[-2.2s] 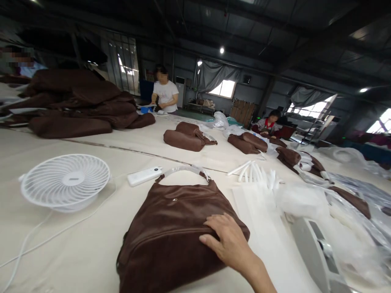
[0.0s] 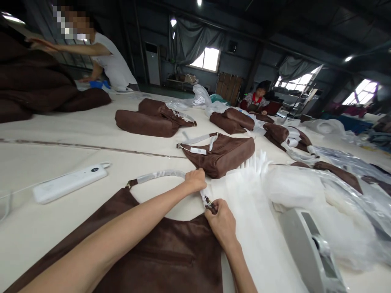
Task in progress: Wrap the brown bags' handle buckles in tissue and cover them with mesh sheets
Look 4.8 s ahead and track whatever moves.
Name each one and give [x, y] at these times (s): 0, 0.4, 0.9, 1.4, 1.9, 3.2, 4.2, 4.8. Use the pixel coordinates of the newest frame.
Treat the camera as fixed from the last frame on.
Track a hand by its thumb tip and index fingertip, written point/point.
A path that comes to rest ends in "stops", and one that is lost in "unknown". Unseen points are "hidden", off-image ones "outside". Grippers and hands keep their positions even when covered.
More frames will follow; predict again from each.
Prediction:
brown leather shoulder bag: [153, 248] [150, 257] [148, 259] [143, 266] [142, 269] [134, 283] outside outside
left hand: [211, 179]/[206, 175] [196, 185]/[192, 180] [199, 180]/[194, 181] [216, 187]/[210, 187] [187, 215]/[185, 220] [198, 199]/[194, 194] [146, 262]/[165, 253] [217, 218]/[210, 221]
right hand: [210, 210]/[212, 207] [211, 205]/[213, 205] [211, 203]/[214, 201] [211, 205]/[214, 202] [211, 204]/[214, 201] [209, 206]/[213, 200] [208, 230]/[212, 220] [211, 233]/[214, 215]

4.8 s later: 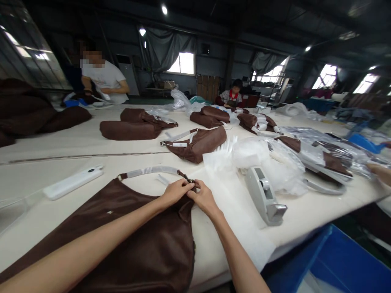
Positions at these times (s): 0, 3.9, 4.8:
brown leather shoulder bag: [128, 240] [164, 213] [94, 244]
left hand: [192, 184]/[190, 189] [176, 197]/[179, 193] [168, 194]/[176, 194]
right hand: [188, 193]/[191, 183] [262, 154]/[265, 151] [189, 188]/[194, 198]

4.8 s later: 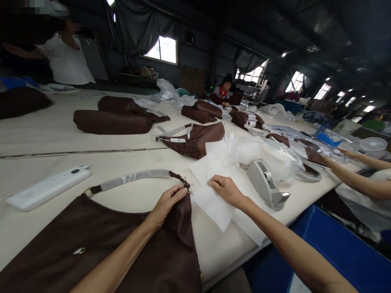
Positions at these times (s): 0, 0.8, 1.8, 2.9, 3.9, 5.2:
brown leather shoulder bag: [113, 252] [107, 255] outside outside [151, 259] [128, 275]
small white tissue sheet: [214, 203] [208, 211] [200, 195] [187, 195] [205, 192] [197, 191]
left hand: [188, 190]/[190, 190] [188, 197]/[188, 194] [187, 207]/[188, 195] [173, 177]/[177, 190] [205, 181]/[207, 182] [206, 191]/[199, 190]
right hand: [207, 183]/[211, 192] [216, 210]/[219, 205] [197, 189]/[196, 187] [188, 199]/[189, 188] [213, 185]/[211, 183] [204, 188]/[200, 191]

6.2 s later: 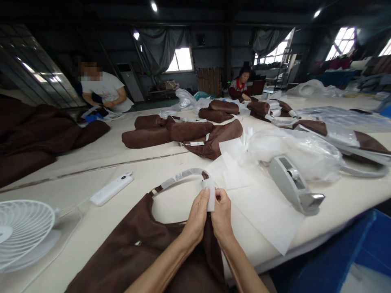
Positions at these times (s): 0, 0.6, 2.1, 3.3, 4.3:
brown leather shoulder bag: [150, 256] [141, 273] [200, 228] [157, 243] [145, 256]
small white tissue sheet: [209, 195] [205, 197] [226, 201] [223, 204] [220, 209]
piece of clear tape: hidden hidden [308, 186] [329, 220] [223, 207]
left hand: [211, 188]/[216, 191] [209, 189]/[212, 191] [231, 197]/[227, 200] [226, 199]/[226, 204] [215, 201]/[223, 210]
right hand: [210, 192]/[211, 198] [211, 198]/[206, 198] [312, 183]/[312, 191] [324, 213]/[334, 222] [221, 206]/[233, 210]

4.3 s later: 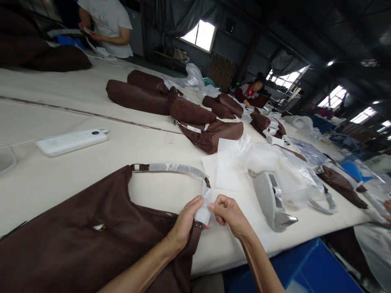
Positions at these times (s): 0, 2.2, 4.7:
brown leather shoulder bag: [104, 240] [170, 207] [189, 219]
small white tissue sheet: [206, 207] [206, 198] hidden
left hand: [207, 197]/[208, 208] [206, 195]/[201, 193] unknown
right hand: [209, 204]/[217, 210] [208, 196]/[202, 199] [215, 180]/[211, 169]

